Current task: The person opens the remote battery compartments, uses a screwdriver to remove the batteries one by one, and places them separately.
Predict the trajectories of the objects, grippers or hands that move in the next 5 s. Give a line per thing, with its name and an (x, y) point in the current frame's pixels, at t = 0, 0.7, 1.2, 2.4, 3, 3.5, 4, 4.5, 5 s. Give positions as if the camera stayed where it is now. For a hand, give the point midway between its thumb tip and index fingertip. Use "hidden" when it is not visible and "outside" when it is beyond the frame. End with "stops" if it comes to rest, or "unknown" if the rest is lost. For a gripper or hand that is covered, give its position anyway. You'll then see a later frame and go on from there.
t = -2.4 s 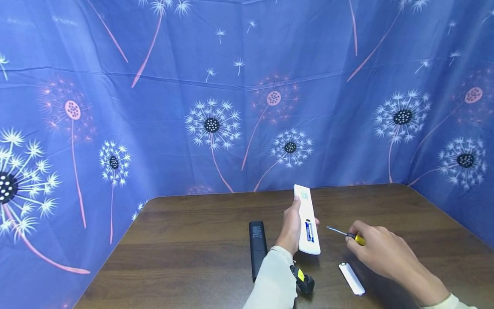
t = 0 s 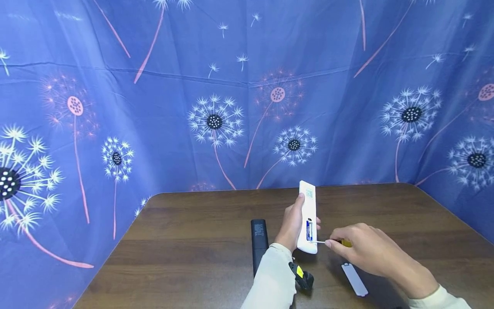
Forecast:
blue and white battery: (310, 231) (310, 231) (310, 231) (311, 229) (311, 229) (311, 230) (313, 230) (321, 238) (334, 251)
right hand: (334, 248) (337, 250) (335, 249) (338, 247) (341, 245) (343, 245) (348, 243) stops

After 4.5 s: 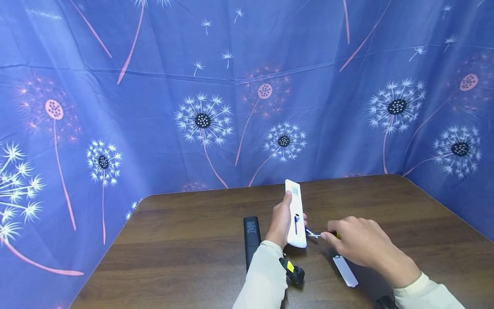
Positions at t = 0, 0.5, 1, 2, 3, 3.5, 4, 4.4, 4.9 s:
yellow-handled screwdriver: (339, 235) (342, 233) (340, 232) (326, 221) stops
blue and white battery: (311, 233) (325, 245) stops
right hand: (336, 241) (339, 239) (337, 239) (320, 221) (313, 216) (314, 220) (317, 222) stops

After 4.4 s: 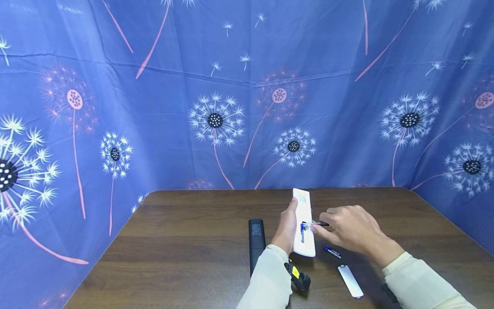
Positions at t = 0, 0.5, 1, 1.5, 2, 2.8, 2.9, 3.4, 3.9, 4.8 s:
yellow-handled screwdriver: (335, 225) (335, 226) (335, 226) (335, 226) (338, 226) (339, 228) (338, 228) (340, 229) (342, 232) (347, 235)
right hand: (326, 229) (327, 231) (328, 231) (328, 231) (331, 228) (332, 229) (332, 229) (334, 231) (340, 234) (344, 238)

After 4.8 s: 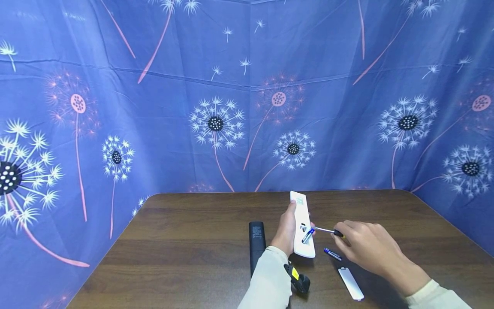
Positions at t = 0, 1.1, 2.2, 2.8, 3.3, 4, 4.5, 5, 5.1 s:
yellow-handled screwdriver: (347, 236) (353, 243) (355, 250) (354, 254) (353, 255) (354, 254) (360, 246) (360, 241) (363, 240)
blue and white battery: (308, 236) (313, 240) (313, 242) (315, 247) (357, 305) stops
right hand: (344, 239) (350, 247) (351, 255) (351, 260) (349, 262) (350, 261) (355, 252) (356, 248) (359, 247)

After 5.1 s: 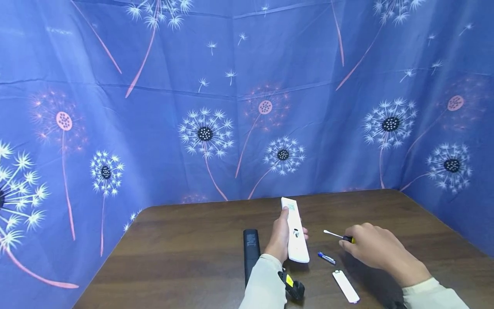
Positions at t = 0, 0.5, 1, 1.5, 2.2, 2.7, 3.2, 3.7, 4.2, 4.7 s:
yellow-handled screwdriver: (354, 240) (360, 238) (371, 243) (378, 247) (382, 254) (384, 257) (389, 268) stops
right hand: (350, 248) (356, 246) (371, 250) (380, 252) (384, 258) (385, 259) (387, 260) (384, 259) (380, 257) (369, 252)

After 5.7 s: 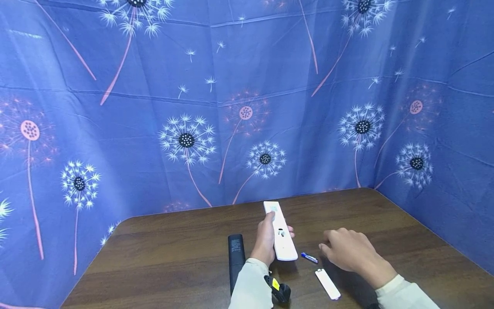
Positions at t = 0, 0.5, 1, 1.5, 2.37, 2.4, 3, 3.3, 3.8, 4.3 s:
right hand: (329, 250) (323, 249) (313, 243) (301, 237) (294, 234) (294, 234) (291, 241) stops

